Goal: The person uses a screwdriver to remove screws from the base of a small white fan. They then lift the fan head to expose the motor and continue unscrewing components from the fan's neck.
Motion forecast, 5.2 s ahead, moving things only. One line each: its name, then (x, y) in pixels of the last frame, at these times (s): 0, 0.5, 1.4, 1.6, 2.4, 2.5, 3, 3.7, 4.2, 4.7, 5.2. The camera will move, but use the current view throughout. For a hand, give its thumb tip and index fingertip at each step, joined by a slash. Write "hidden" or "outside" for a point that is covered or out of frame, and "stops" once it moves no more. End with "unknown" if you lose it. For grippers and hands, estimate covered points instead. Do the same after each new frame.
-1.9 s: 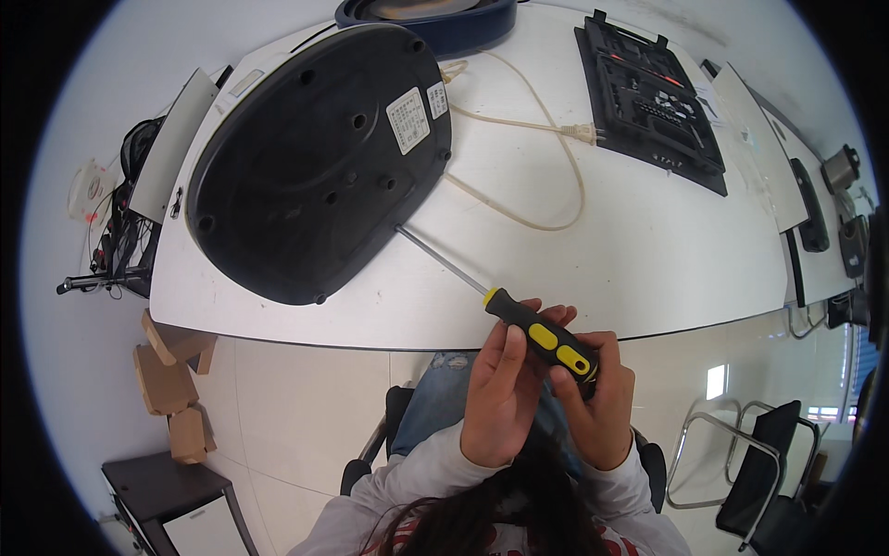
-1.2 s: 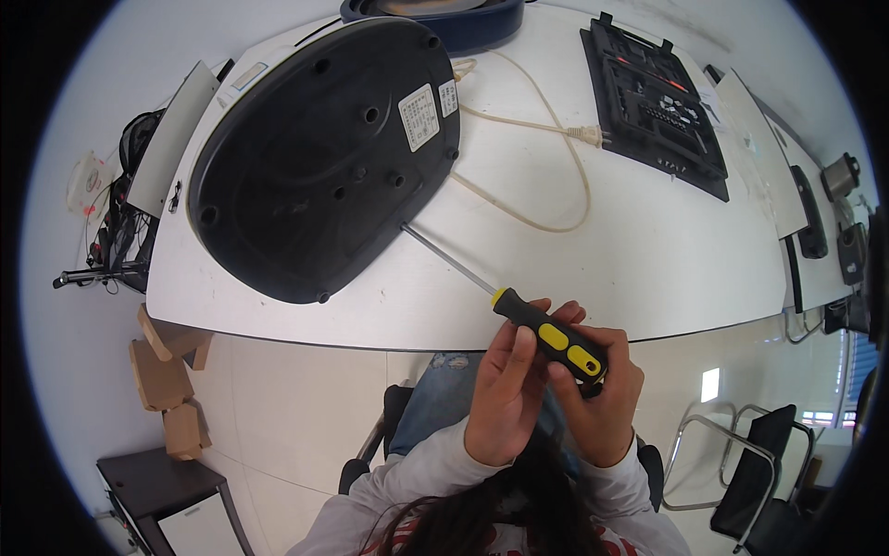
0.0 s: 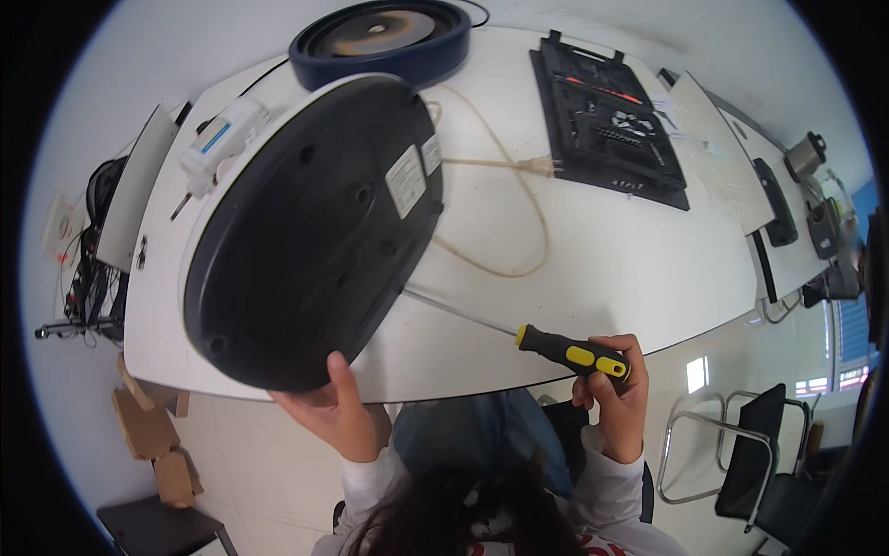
black and yellow screwdriver: (551, 346) (720, 383) (636, 191) (635, 191) (623, 437) (592, 459) (579, 555) outside outside outside outside
small metal screw: hidden hidden hidden hidden hidden (535, 442) (526, 547) outside outside outside outside
left hand: (331, 357)/(265, 344) (325, 355)/(266, 345) (330, 356)/(268, 350) (334, 357)/(269, 351) (375, 418)/(317, 415) (464, 450)/(447, 429) (517, 536)/(520, 540) outside outside outside outside
right hand: (594, 368)/(598, 342) (757, 345)/(735, 338) (628, 201)/(649, 187) (628, 200)/(647, 185) (575, 428)/(606, 409) (547, 457)/(577, 438) (529, 554)/(557, 549) outside outside outside outside

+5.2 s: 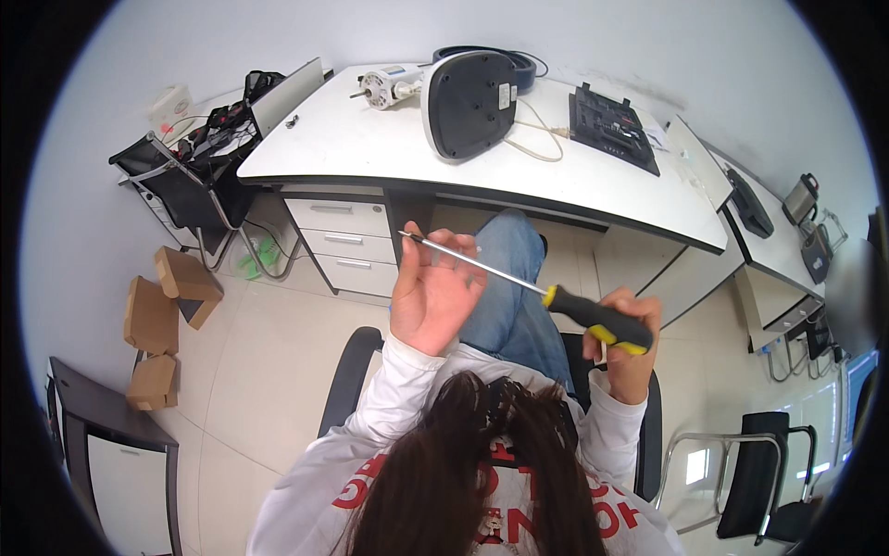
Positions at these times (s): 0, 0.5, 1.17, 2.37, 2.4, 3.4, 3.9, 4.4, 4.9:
black and yellow screwdriver: (572, 306) (534, 293) (531, 292) (529, 293) (529, 293) (547, 277) (554, 217) (539, 210) (535, 204)
small metal screw: (403, 232) (386, 228) (389, 217) (389, 216) (389, 216) (417, 190) (471, 156) (460, 157) hidden
left hand: (406, 246)/(411, 229) (381, 239)/(388, 222) (385, 230)/(398, 220) (388, 229)/(399, 217) (388, 229)/(399, 218) (396, 222)/(405, 205) (439, 150)/(430, 139) (435, 161)/(430, 142) (436, 165)/(431, 143)
right hand: (610, 353)/(620, 302) (556, 326)/(568, 301) (564, 315)/(565, 292) (570, 314)/(562, 298) (570, 314)/(562, 298) (587, 302)/(583, 284) (579, 234)/(582, 231) (566, 224)/(568, 224) (559, 215)/(561, 216)

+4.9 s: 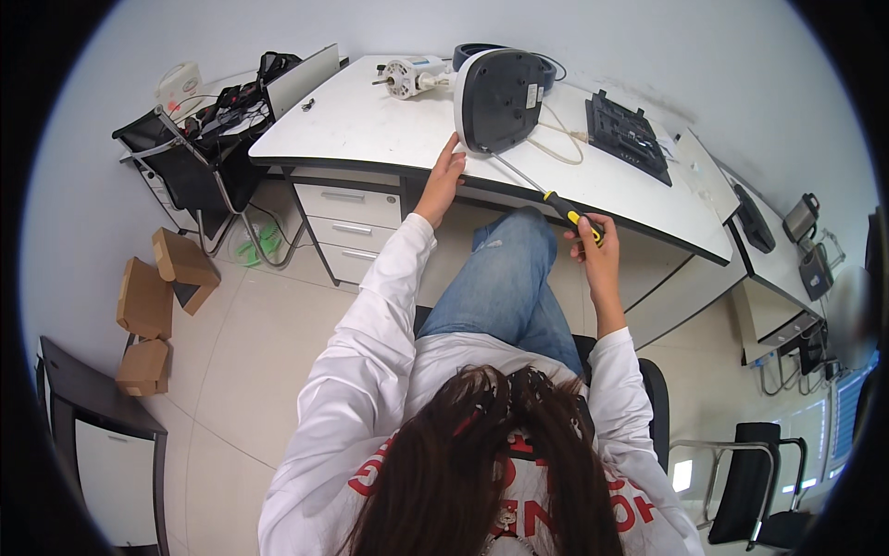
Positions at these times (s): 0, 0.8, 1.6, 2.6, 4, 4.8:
black and yellow screwdriver: (560, 204) (563, 186) (555, 190) (561, 182) (560, 185) (556, 179)
left hand: (461, 159)/(456, 136) (458, 172)/(456, 136) (460, 172)/(456, 137) (463, 172)/(455, 134) (565, 179)/(573, 177) (541, 180)/(557, 169)
right hand: (583, 217)/(584, 218) (590, 194)/(590, 196) (577, 214)/(584, 195) (584, 199)/(595, 186) (590, 200)/(598, 194) (593, 198)/(598, 186)

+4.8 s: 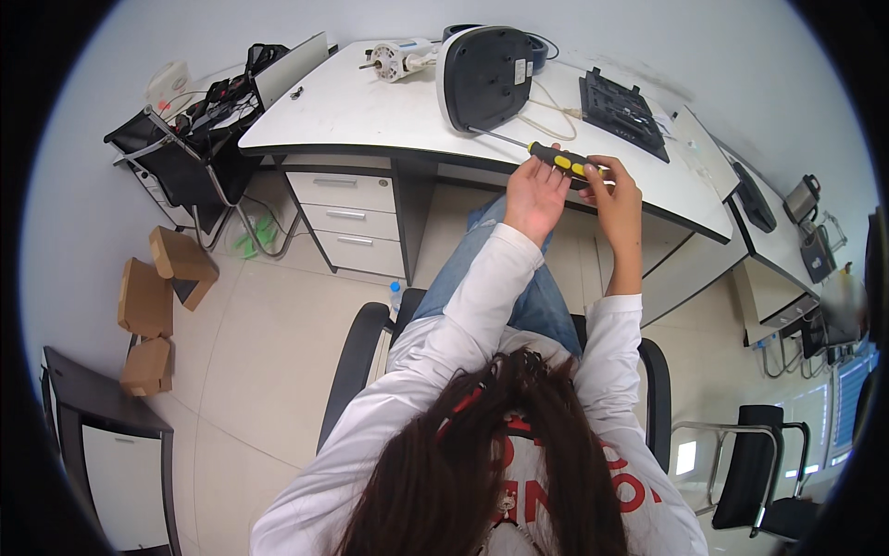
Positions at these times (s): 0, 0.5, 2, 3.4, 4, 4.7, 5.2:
left hand: (532, 157)/(548, 145) (516, 157)/(550, 146) (508, 157)/(544, 147) (505, 154)/(540, 143) (535, 161)/(548, 152) (533, 161)/(546, 153) (532, 161)/(546, 164)
right hand: (585, 173)/(591, 161) (582, 175)/(586, 166) (574, 184)/(583, 167) (575, 179)/(583, 165) (575, 171)/(576, 180) (567, 181)/(577, 190) (565, 191)/(576, 179)

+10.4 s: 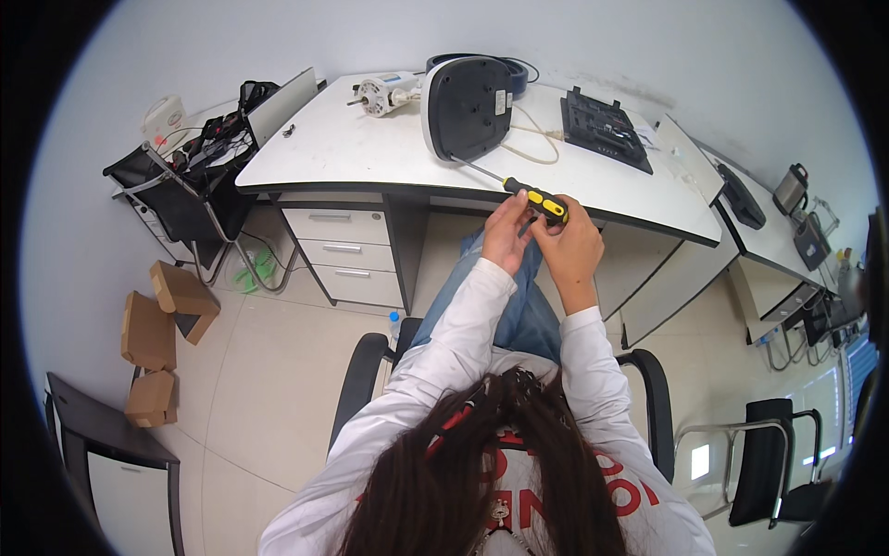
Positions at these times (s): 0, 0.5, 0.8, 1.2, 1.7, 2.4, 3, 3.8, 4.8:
black and yellow screwdriver: (520, 190) (522, 190) (522, 191) (521, 195) (520, 199) (517, 200) (525, 208) (596, 250) (582, 216)
small white fan with black-bottomed base: (465, 110) (465, 110) (465, 110) (465, 110) (465, 110) (465, 110) (465, 110) (466, 104) (422, 104)
left hand: (521, 193)/(526, 195) (521, 193)/(527, 195) (521, 192)/(525, 196) (519, 198)/(520, 200) (516, 200)/(517, 204) (489, 198)/(485, 198) (445, 173)/(421, 161) (451, 133)/(429, 129) (367, 144)/(354, 137)
right hand: (542, 219)/(562, 198) (546, 226)/(563, 199) (549, 217)/(563, 199) (546, 222)/(563, 209) (545, 230)/(556, 209) (535, 228)/(545, 206) (537, 234)/(541, 210) (629, 225)/(609, 225) (579, 190)/(561, 190)

